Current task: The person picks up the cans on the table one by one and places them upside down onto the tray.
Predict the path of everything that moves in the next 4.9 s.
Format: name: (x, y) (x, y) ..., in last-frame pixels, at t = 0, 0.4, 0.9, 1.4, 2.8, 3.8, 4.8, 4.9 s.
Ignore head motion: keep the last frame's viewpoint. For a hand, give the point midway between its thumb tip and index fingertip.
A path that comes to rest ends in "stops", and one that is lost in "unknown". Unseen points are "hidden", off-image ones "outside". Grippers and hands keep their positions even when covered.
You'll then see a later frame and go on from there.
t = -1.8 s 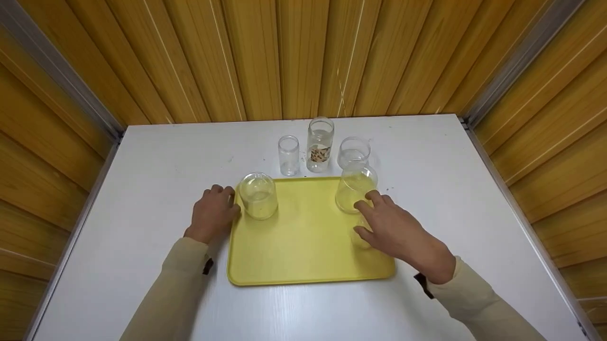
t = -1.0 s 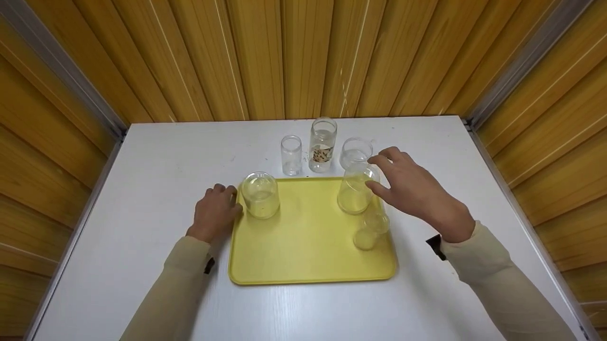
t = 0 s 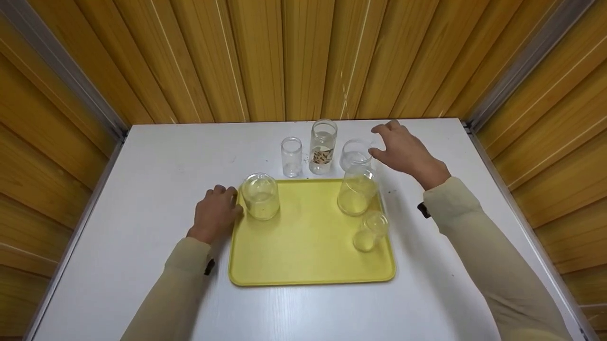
right hand: (377, 145) (375, 146) (366, 149) (362, 151) (355, 153) (357, 151) (363, 150) (363, 149)

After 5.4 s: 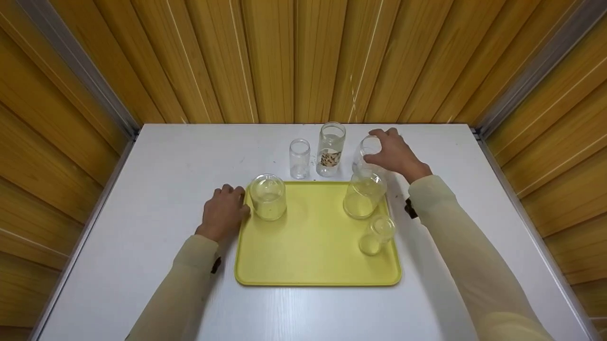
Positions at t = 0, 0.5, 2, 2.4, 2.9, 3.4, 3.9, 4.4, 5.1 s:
short wide clear plastic jar: (372, 154) (374, 152) (377, 148) (378, 147) (375, 148) (369, 153) (362, 161) (357, 167) (352, 173)
right hand: (372, 148) (376, 146) (386, 144) (388, 143) (390, 145) (387, 152) (381, 161) (377, 166) (371, 172)

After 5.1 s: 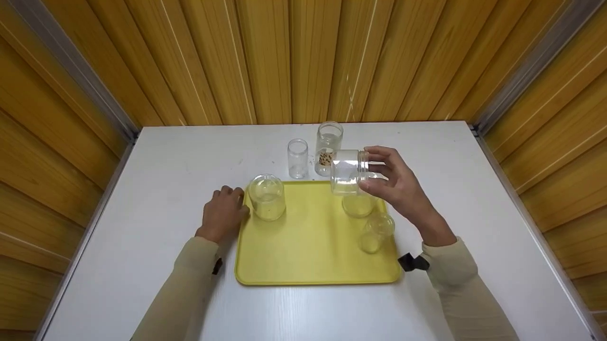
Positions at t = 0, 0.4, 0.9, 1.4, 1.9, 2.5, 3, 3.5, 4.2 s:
short wide clear plastic jar: (349, 171) (347, 175) (346, 177) (347, 178) (348, 179) (347, 180) (346, 181) stops
left hand: (248, 204) (248, 204) (248, 204) (248, 203) (242, 198) (243, 173) (270, 163) (302, 171) (329, 185)

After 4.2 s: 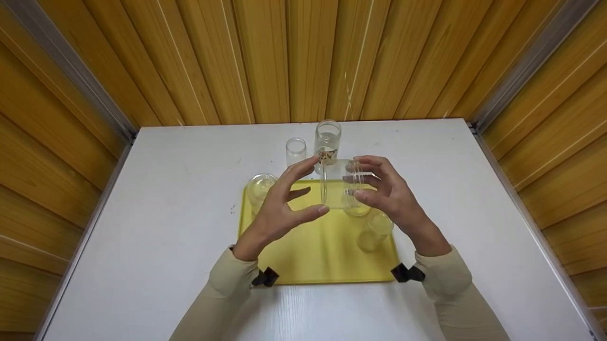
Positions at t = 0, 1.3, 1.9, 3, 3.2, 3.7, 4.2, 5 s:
short wide clear plastic jar: (341, 184) (337, 189) (326, 189) (299, 194) (292, 194) (281, 197) (275, 202) (271, 209)
left hand: (328, 184) (334, 188) (324, 189) (302, 194) (297, 195) (291, 198) (287, 203) (283, 209)
right hand: (361, 179) (358, 185) (362, 182) (388, 164) (392, 161) (396, 162) (399, 163) (396, 173)

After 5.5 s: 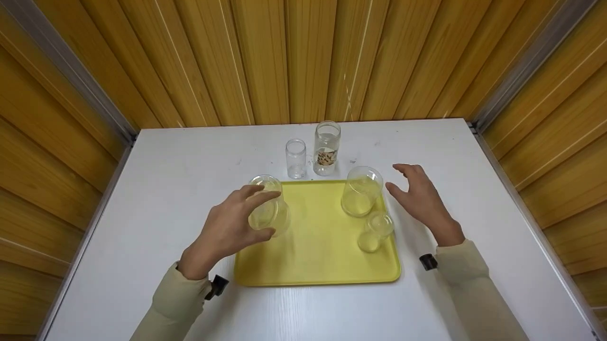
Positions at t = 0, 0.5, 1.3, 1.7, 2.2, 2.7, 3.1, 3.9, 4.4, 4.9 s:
short wide clear plastic jar: (267, 215) (266, 218) (263, 222) (262, 224) (261, 226) (261, 227) (260, 228) (260, 230) (261, 233) (261, 237)
left hand: (281, 216) (281, 219) (278, 224) (278, 225) (275, 227) (275, 229) (274, 230) (273, 231) (274, 234) (276, 238)
right hand: (396, 178) (395, 183) (392, 190) (391, 195) (390, 201) stops

